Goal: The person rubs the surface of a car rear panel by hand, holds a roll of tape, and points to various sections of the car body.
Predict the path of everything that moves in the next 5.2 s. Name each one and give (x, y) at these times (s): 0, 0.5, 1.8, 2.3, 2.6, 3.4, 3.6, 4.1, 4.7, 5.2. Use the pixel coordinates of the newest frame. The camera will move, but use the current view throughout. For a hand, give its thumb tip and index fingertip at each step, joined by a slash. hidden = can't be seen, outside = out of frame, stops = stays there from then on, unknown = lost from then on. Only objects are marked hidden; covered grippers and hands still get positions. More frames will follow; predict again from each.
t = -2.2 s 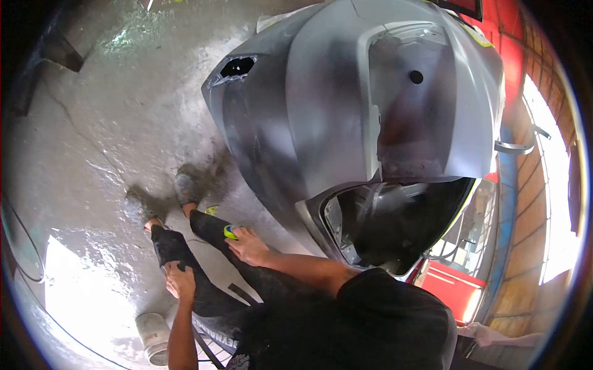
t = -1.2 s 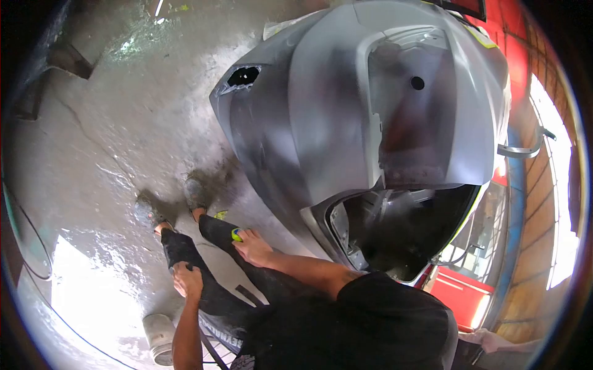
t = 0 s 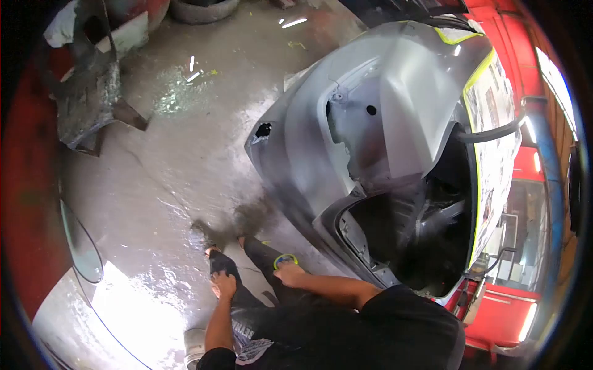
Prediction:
yellow-green masking tape roll: (285, 263) hidden (434, 160) hidden hidden hidden hidden hidden hidden hidden
left hand: (232, 276)/(224, 272) (236, 295)/(222, 284) (233, 210)/(227, 206) (353, 62)/(342, 57) (380, 52)/(370, 48) (386, 43)/(376, 39) (378, 52)/(369, 47) (359, 41)/(351, 42) (346, 64)/(335, 65) (381, 53)/(369, 48)
right hand: (282, 279)/(278, 275) (293, 287)/(286, 283) (449, 146)/(437, 146) (450, 131)/(429, 134) (449, 136)/(426, 140) (446, 135)/(427, 144) (445, 143)/(425, 148) (442, 149)/(427, 152) (446, 136)/(429, 143) (445, 137)/(425, 141)

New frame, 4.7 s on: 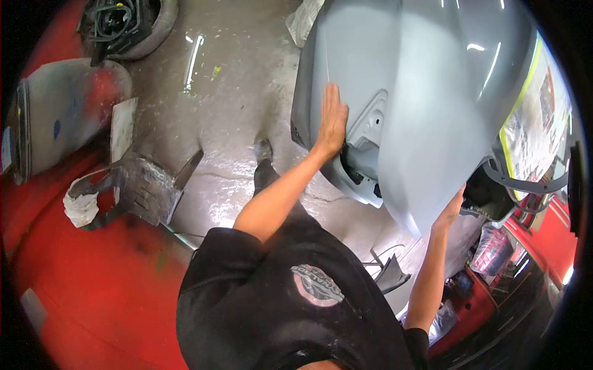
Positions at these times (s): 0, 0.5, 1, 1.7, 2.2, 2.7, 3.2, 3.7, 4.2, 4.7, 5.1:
left hand: (344, 105)/(332, 87) (381, 96)/(364, 67) (417, 146)/(401, 96) (406, 173)/(398, 125) (381, 207)/(375, 165) (390, 170)/(382, 127) (390, 187)/(388, 149) (381, 175)/(379, 140) (373, 168)/(384, 141) (361, 183)/(383, 157) (361, 213)/(379, 189)
right hand: (462, 185)/(449, 174) (462, 183)/(444, 175) (463, 184)/(442, 178) (463, 183)/(442, 179) (461, 185)/(444, 174) (453, 185)/(450, 171) (456, 184)/(455, 170) (459, 185)/(451, 170) (439, 181)/(459, 169) (449, 181)/(460, 169) (459, 185)/(450, 171)

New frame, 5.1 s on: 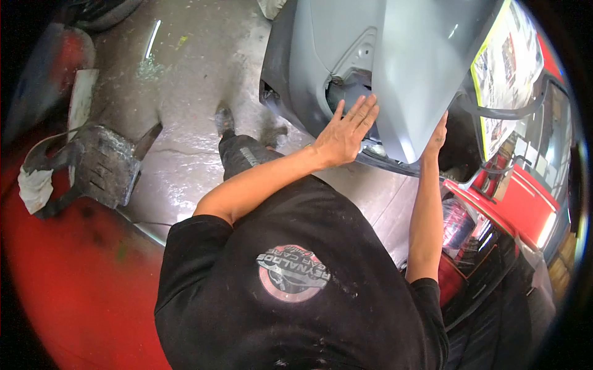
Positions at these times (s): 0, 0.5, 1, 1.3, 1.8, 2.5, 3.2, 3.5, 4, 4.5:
yellow-green masking tape roll: hidden hidden hidden hidden hidden hidden hidden hidden (394, 176) (354, 181)
left hand: (356, 138)/(375, 107) (358, 111)/(379, 78) (364, 120)/(387, 92) (367, 95)/(390, 67) (381, 142)/(399, 116) (364, 101)/(377, 67) (378, 159)/(398, 136) (380, 174)/(403, 156) (371, 114)/(392, 84) unknown
right hand: (441, 112)/(430, 105) (444, 112)/(428, 107) (445, 112)/(426, 108) (447, 113)/(425, 110) (444, 110)/(426, 122) (444, 109)/(426, 120) (445, 112)/(424, 112) (450, 117)/(431, 105) (402, 164)/(397, 160) (353, 188)/(350, 183)

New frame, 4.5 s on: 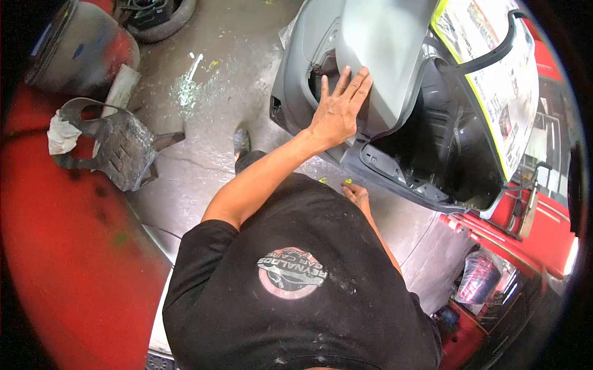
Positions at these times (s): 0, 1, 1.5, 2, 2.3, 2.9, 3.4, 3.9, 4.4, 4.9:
right hand: (346, 188)/(344, 185) (342, 190)/(340, 187) (342, 188)/(340, 185) (343, 196)/(341, 192) (342, 195)/(340, 191) (339, 192)/(337, 187) (339, 197)/(336, 191) (339, 205)/(338, 201) (342, 201)/(341, 197) (340, 199)/(338, 195)

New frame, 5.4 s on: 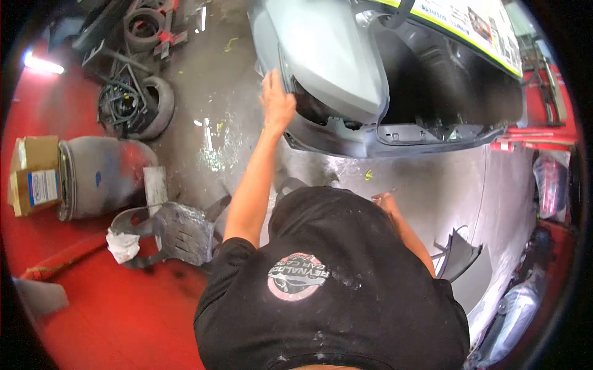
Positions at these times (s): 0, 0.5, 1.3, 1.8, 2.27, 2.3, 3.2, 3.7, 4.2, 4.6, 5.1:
yellow-green masking tape roll: hidden (344, 219) hidden hidden hidden hidden hidden hidden (441, 245) (462, 223) (484, 195)
left hand: (284, 94)/(274, 69) (277, 200)/(278, 196) (276, 241)/(275, 237) (273, 244)/(272, 240) (286, 249)/(285, 244) (287, 249)/(286, 244) (371, 207)/(367, 206) (393, 204)/(388, 201) (438, 189)/(434, 188) (467, 169)/(464, 168) (470, 166)/(465, 164)
right hand: (376, 201)/(373, 197) (344, 218)/(340, 212) (324, 278)/(322, 274) (327, 287)/(324, 283) (330, 287)/(326, 283) (330, 287)/(327, 283) (394, 266)/(394, 260) (430, 243)/(429, 238) (444, 231)/(440, 230) (464, 216)/(461, 215) (484, 184)/(482, 183)

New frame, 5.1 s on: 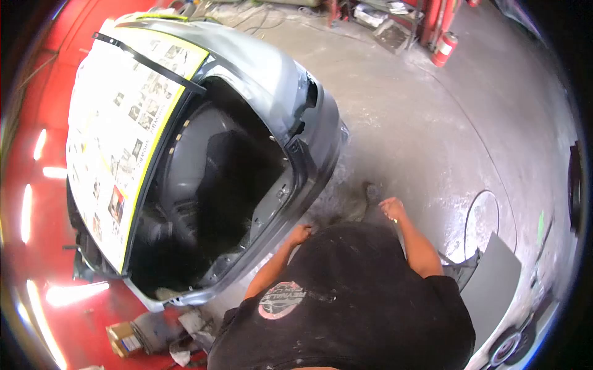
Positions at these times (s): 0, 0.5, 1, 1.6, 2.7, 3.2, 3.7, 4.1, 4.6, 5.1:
yellow-green masking tape roll: (396, 220) (351, 107) (312, 62) (301, 68) (345, 189) (380, 183) (304, 237) (278, 259) (233, 290) (249, 291)
left hand: (311, 232)/(312, 228) (339, 224)/(339, 221) (332, 236)/(332, 235) (333, 239)/(335, 240) (334, 239)/(332, 238) (327, 266)/(327, 265) (306, 299)/(308, 296) (311, 304)/(313, 300) (271, 325)/(273, 322) (250, 333)/(253, 331)
right hand: (383, 206)/(381, 206) (348, 115)/(337, 98) (307, 75)/(282, 58) (306, 74)/(282, 52) (347, 192)/(332, 193) (365, 199)/(363, 199) (300, 251)/(299, 253) (277, 270)/(281, 272) (236, 299)/(240, 300) (248, 299)/(251, 296)

